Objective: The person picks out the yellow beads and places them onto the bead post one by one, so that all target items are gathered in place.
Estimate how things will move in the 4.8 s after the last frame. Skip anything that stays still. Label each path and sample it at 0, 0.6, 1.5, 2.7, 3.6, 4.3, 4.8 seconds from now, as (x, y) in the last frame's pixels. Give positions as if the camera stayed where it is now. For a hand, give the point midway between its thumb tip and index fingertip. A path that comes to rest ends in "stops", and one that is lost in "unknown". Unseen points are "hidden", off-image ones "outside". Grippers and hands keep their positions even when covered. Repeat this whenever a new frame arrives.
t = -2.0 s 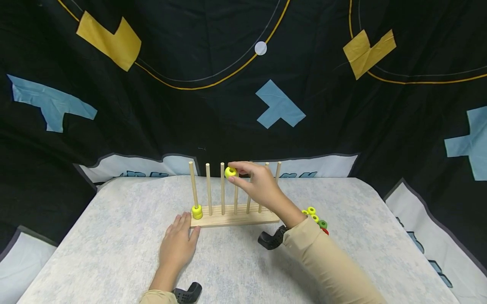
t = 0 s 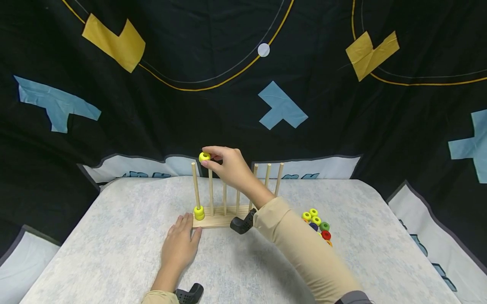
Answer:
yellow bead: (204, 157) (194, 160) (198, 206) stops
right hand: (197, 158) (187, 161) (187, 164) (203, 199) (237, 221) (274, 215) (302, 203)

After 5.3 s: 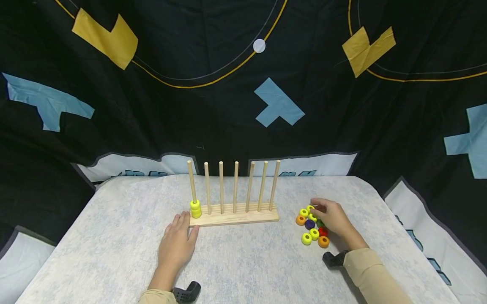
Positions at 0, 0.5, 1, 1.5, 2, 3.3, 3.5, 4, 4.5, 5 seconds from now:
yellow bead: (310, 209) (309, 208) (310, 208) (311, 208) (315, 208) (318, 208) (316, 209) (300, 210) (278, 213) (259, 213)
right hand: (303, 204) (301, 205) (303, 205) (304, 204) (308, 205) (310, 205) (308, 206) (291, 209) (271, 211) (252, 212)

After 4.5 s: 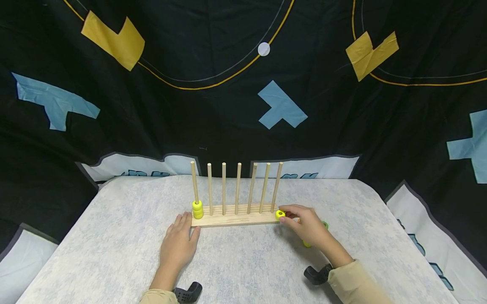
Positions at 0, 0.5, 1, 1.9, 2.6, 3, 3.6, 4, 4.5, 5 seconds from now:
yellow bead: (280, 215) (261, 214) (247, 206) (236, 179) (229, 156) (222, 155) (208, 155) (198, 156) (193, 158) (193, 161)
right hand: (273, 213) (254, 214) (239, 207) (230, 180) (222, 156) (215, 154) (202, 154) (193, 155) (187, 159) (186, 162)

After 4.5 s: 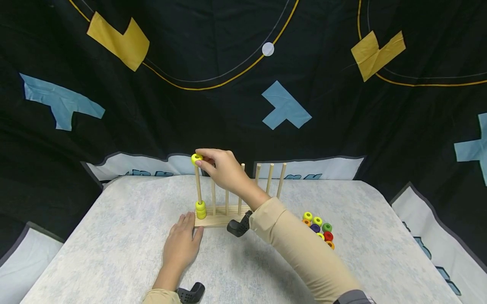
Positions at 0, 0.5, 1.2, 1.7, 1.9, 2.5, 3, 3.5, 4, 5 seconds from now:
yellow bead: (196, 158) (196, 161) (200, 201) stops
right hand: (191, 159) (190, 162) (190, 163) (192, 164) (196, 170) (204, 195) (218, 215) (238, 220) (266, 219) (301, 207)

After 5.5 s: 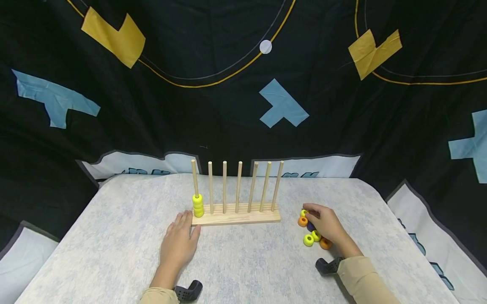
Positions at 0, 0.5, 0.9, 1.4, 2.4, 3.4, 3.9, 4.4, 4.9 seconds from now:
yellow bead: (304, 214) (303, 212) (303, 210) (303, 210) (303, 207) (263, 215) (250, 205) (249, 194) (244, 172)
right hand: (298, 208) (297, 208) (296, 207) (295, 207) (294, 205) (253, 214) (242, 206) (240, 194) (236, 173)

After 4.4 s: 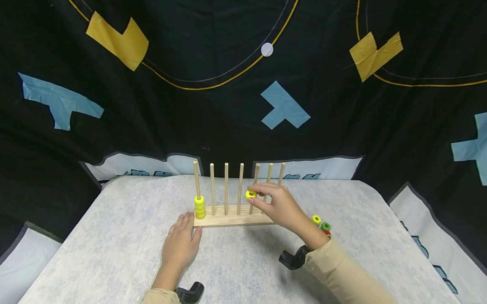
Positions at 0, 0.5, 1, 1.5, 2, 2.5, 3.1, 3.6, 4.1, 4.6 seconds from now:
yellow bead: (250, 195) (246, 174) (239, 162) (230, 157) (217, 155) (202, 158) (195, 160) (199, 195) stops
right hand: (242, 196) (237, 174) (231, 161) (221, 156) (210, 155) (194, 158) (187, 161) (187, 161) (195, 172) (218, 201)

